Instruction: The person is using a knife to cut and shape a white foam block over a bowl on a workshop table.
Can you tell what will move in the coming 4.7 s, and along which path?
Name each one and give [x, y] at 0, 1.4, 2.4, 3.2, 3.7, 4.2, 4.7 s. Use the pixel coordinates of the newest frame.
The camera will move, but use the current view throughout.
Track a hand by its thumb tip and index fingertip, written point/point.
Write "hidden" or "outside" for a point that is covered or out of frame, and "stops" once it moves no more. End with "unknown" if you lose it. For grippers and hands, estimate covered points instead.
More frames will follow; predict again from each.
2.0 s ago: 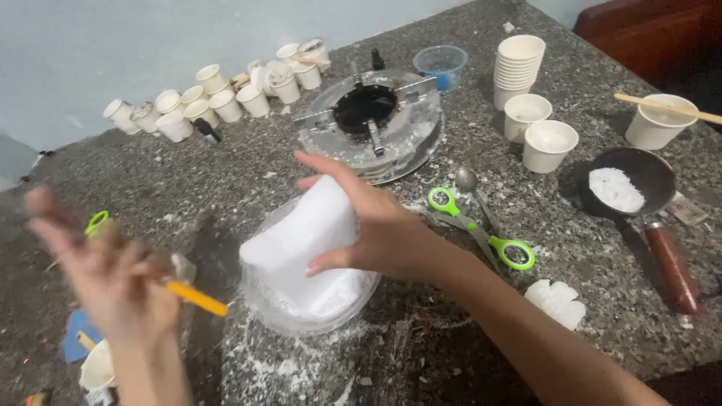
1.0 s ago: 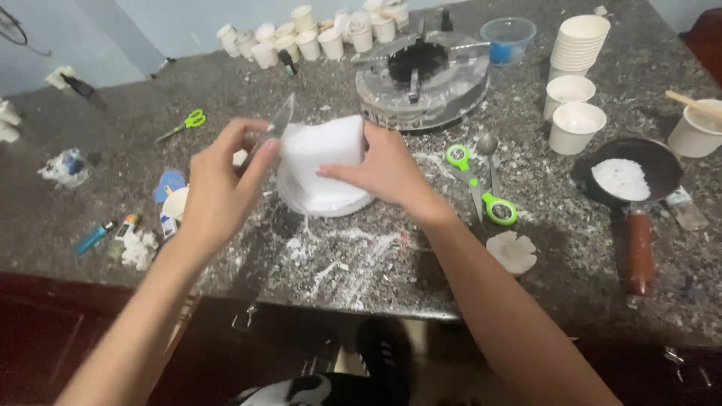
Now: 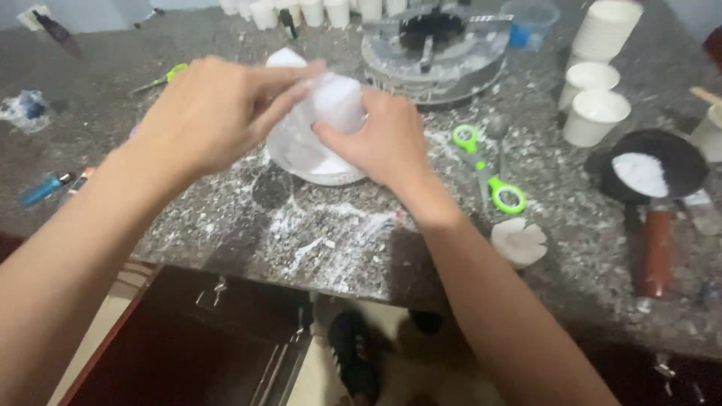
white foam block: [327, 104] [309, 106] [311, 103] [310, 102] [308, 103] [313, 100] [302, 106]
knife with orange-yellow handle: [316, 74] [279, 117] [305, 112] [303, 108] [303, 104] [303, 97] [277, 91]
left hand: [309, 93]/[320, 70] [266, 137]/[275, 124] [263, 155]/[284, 139] [268, 149]/[278, 146] [261, 152]/[277, 137] [262, 146]/[277, 129] [245, 130]/[256, 122]
right hand: [314, 128]/[333, 108] [307, 133]/[337, 135] [309, 134]/[350, 141] [307, 130]/[352, 141] [298, 127]/[349, 139] [305, 129]/[352, 144] [299, 140]/[348, 150]

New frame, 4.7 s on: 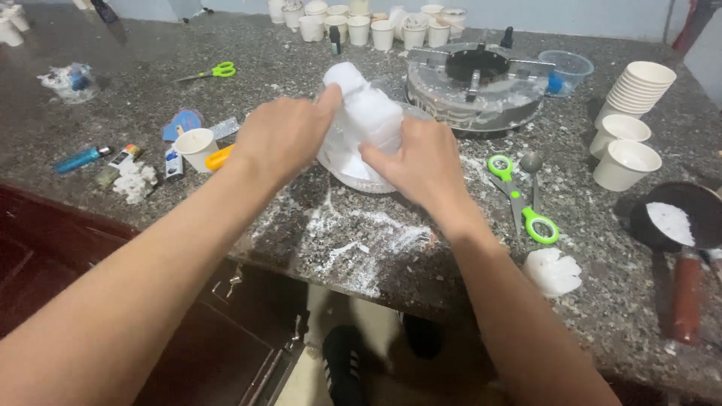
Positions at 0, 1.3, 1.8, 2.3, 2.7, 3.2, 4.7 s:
knife with orange-yellow handle: [345, 96] [353, 120] [361, 115] [359, 106] [364, 93] [344, 96] [357, 103]
left hand: [308, 127]/[319, 121] [339, 131]/[336, 145] [325, 133]/[330, 133] [325, 125]/[328, 123] [333, 115]/[330, 118] [318, 109]/[309, 124] [323, 116]/[326, 121]
right hand: [355, 144]/[398, 161] [355, 138]/[396, 159] [354, 130]/[397, 156] [359, 130]/[399, 155] [360, 134]/[397, 157] [358, 141]/[394, 159] [357, 142]/[395, 164]

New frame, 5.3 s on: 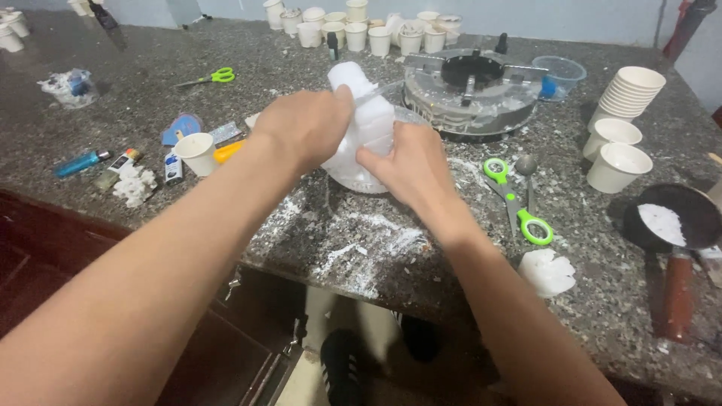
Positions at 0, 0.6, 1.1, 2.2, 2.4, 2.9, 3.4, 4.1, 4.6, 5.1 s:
knife with orange-yellow handle: [361, 98] [350, 95] [352, 113] [363, 105] [360, 99] [359, 106] [354, 111] [342, 95] [353, 108] [358, 114]
left hand: [329, 114]/[328, 117] [327, 110]/[320, 122] [346, 123]/[324, 149] [336, 113]/[331, 126] [315, 115]/[326, 119] [356, 108]/[329, 135] [347, 114]/[319, 140] [309, 103]/[309, 121] [351, 115]/[318, 143] [359, 125]/[323, 148]
right hand: [348, 149]/[390, 168] [349, 149]/[384, 152] [345, 138]/[380, 153] [351, 133]/[383, 155] [356, 140]/[375, 151] [349, 145]/[381, 158] [351, 140]/[384, 157] [351, 145]/[375, 143] [346, 142]/[383, 150] [351, 143]/[388, 159]

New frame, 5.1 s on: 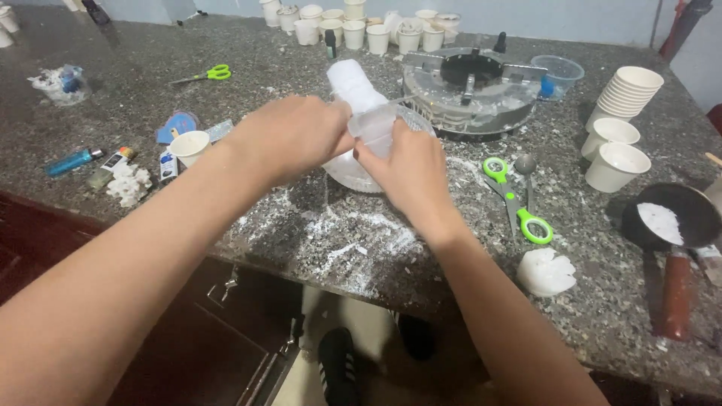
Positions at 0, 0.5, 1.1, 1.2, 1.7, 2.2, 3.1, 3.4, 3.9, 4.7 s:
knife with orange-yellow handle: [360, 113] [350, 108] [349, 97] [342, 95] [358, 95] [355, 109] [357, 100] [353, 89] [356, 98] [354, 115]
left hand: [361, 123]/[325, 147] [347, 117]/[318, 136] [329, 113]/[314, 129] [328, 112]/[311, 110] [347, 107]/[321, 132] [346, 122]/[316, 143] [347, 110]/[322, 130] [337, 109]/[318, 121] [346, 113]/[314, 123] [352, 124]/[318, 149]
right hand: [353, 142]/[389, 158] [348, 139]/[383, 155] [355, 147]/[374, 152] [356, 149]/[379, 150] [354, 138]/[390, 147] [356, 139]/[393, 138] [349, 144]/[386, 155] [359, 147]/[381, 148] [359, 148]/[379, 144] [352, 139]/[393, 142]

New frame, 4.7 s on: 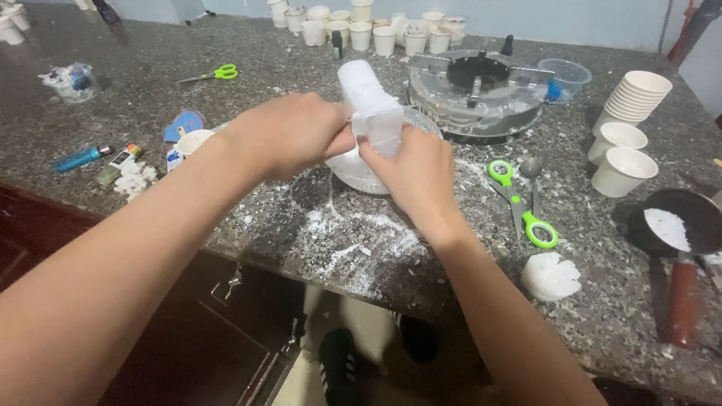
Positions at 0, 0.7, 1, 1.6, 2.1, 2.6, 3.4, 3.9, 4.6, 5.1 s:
white foam block: [371, 107] [374, 109] [377, 107] [383, 107] [374, 105] [371, 106] [375, 108] [374, 110] [388, 108] [385, 109]
knife with orange-yellow handle: [361, 115] [360, 102] [364, 99] [370, 89] [374, 114] [370, 116] [365, 105] [347, 106] [337, 112] [348, 89]
left hand: [359, 124]/[324, 149] [355, 111]/[325, 133] [357, 110]/[331, 131] [358, 106]/[325, 117] [369, 125]/[333, 154] [365, 128]/[335, 155] [359, 117]/[327, 144] [333, 120]/[311, 132] [325, 121]/[303, 146] [336, 98]/[308, 120]
right hand: [359, 139]/[398, 143] [359, 138]/[393, 151] [359, 136]/[392, 153] [373, 147]/[390, 154] [358, 140]/[395, 140] [356, 135]/[394, 139] [367, 137]/[397, 146] [360, 138]/[396, 149] [380, 127]/[406, 146] [379, 135]/[402, 145]

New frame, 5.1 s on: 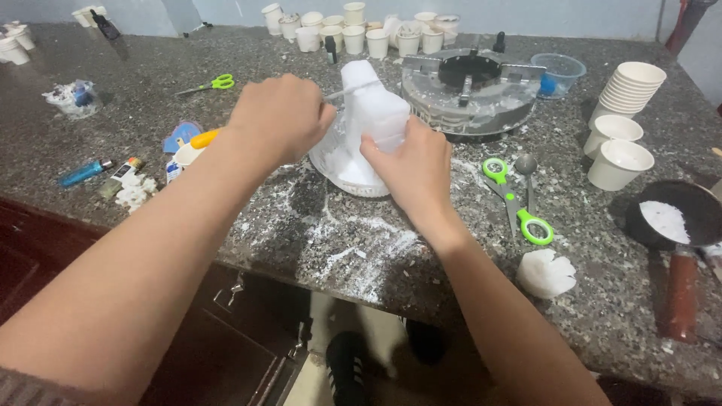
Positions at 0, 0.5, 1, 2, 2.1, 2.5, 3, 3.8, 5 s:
white foam block: [372, 113] [371, 113] [369, 104] [361, 111] [359, 111] [358, 108] [360, 110] stops
knife with orange-yellow handle: [335, 95] [294, 83] [383, 109] [357, 114] [353, 116] [356, 121] [356, 124] [342, 131] [347, 116]
left hand: [323, 104]/[297, 127] [279, 93]/[258, 119] [375, 107]/[341, 142] [362, 125]/[325, 152] [362, 124]/[325, 148] [372, 132]/[319, 151] [379, 146]/[322, 162] [369, 157]/[306, 172] [377, 140]/[318, 157]
right hand: [367, 138]/[391, 148] [367, 140]/[388, 144] [360, 141]/[390, 150] [358, 155]/[381, 155] [359, 158]/[382, 156] [354, 157]/[386, 145] [363, 157]/[387, 151] [355, 155]/[384, 155] [361, 154]/[389, 153]

